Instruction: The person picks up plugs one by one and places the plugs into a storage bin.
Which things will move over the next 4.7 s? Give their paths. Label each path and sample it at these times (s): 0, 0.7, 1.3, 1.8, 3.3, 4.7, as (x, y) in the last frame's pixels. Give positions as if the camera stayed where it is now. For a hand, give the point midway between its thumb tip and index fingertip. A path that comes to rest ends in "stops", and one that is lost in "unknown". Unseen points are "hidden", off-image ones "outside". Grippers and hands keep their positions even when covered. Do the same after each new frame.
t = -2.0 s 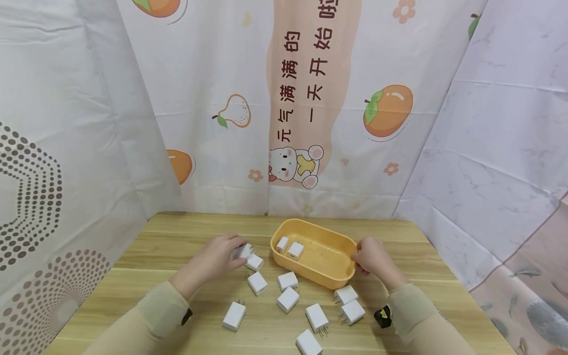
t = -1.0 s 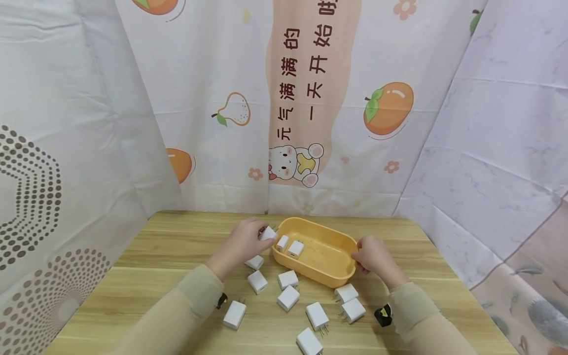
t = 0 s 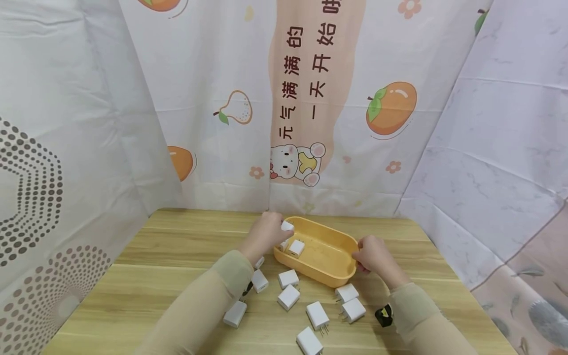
white plug: (288, 227) (297, 232) (301, 236) (301, 238) hidden (294, 244)
left hand: (293, 231) (300, 239) (304, 242) (304, 244) (303, 241) (287, 245)

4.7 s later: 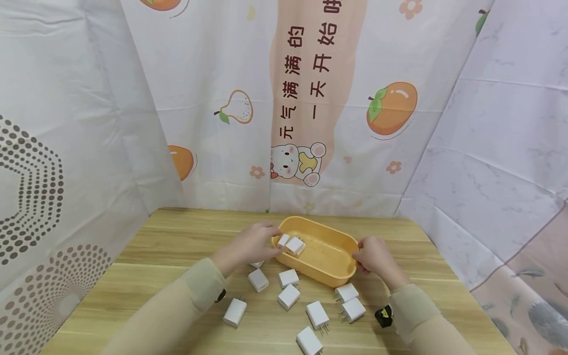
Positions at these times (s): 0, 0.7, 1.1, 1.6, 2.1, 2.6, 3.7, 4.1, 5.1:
left hand: (287, 245) (264, 247) (260, 247) (260, 250) (260, 258) stops

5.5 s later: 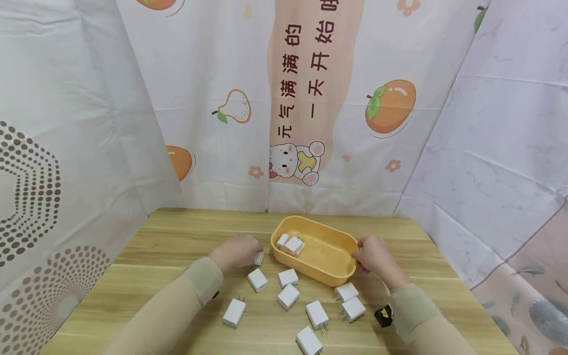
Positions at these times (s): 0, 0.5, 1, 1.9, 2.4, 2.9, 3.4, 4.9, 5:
white plug: (257, 257) (255, 248) (255, 236) (253, 229) (262, 229) (279, 231) (295, 234) (312, 242) (312, 243)
left hand: (259, 261) (261, 251) (261, 240) (259, 231) (268, 231) (286, 236) (300, 241) (315, 249) (316, 250)

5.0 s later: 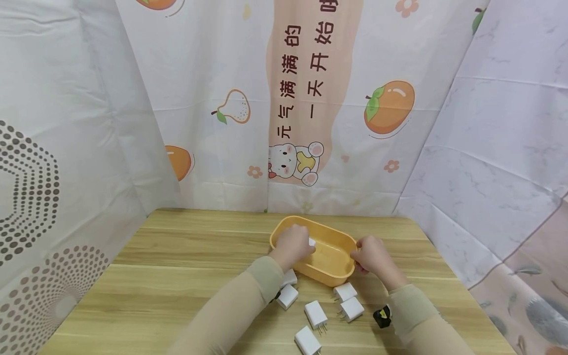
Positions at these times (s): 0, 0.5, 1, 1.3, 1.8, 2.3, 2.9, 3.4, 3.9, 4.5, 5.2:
white plug: (311, 243) (312, 247) (311, 253) stops
left hand: (315, 250) (313, 254) (312, 254) (311, 253) (310, 252) (302, 246) (294, 249) (282, 254) (267, 256) (250, 260) (249, 274)

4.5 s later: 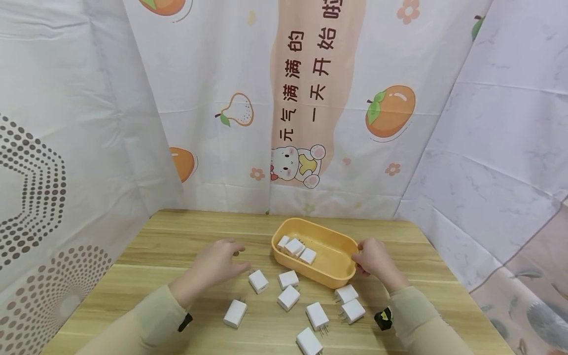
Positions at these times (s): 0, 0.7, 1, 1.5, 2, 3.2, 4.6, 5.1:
white plug: (235, 314) (235, 314) (235, 314) (235, 314) (236, 315) (237, 310) (239, 306) (246, 285)
left hand: (252, 261) (251, 275) (248, 285) (240, 305) (240, 312) (243, 312) (241, 310) (248, 292)

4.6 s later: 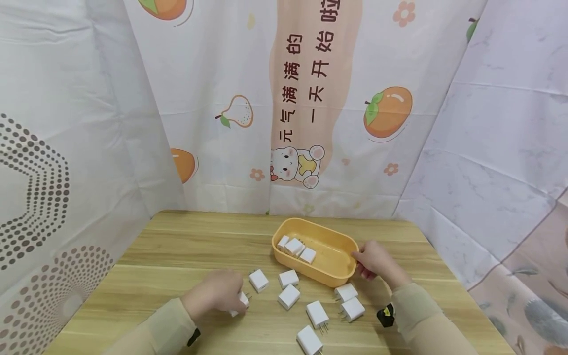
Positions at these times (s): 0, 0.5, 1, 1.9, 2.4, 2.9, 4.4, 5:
white plug: (240, 304) (246, 283) (247, 272) (272, 252) (279, 244) (283, 239) (303, 237) (309, 241)
left hand: (242, 309) (249, 290) (254, 278) (279, 256) (286, 247) (291, 240) (307, 243) (312, 247)

